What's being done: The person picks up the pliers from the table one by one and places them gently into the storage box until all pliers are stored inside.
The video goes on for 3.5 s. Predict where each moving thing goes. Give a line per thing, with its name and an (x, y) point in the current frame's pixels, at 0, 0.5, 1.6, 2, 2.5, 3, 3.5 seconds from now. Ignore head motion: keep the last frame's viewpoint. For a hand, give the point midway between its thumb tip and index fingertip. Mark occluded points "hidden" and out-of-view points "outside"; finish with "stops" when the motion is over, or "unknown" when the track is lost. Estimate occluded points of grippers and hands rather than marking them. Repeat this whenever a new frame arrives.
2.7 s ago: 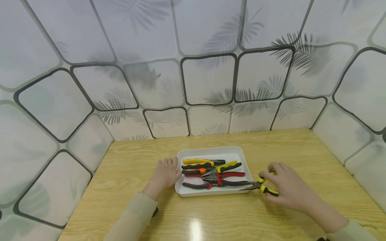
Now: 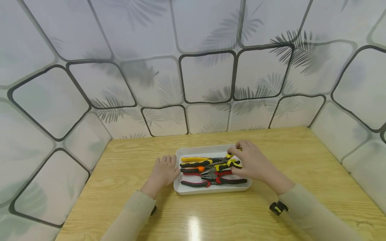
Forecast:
yellow and black needle-nose pliers: (229, 160) (224, 160) (216, 158) (216, 159) stops
right hand: (230, 160) (226, 159) (217, 159) (216, 160) (216, 161) (216, 162) (216, 165)

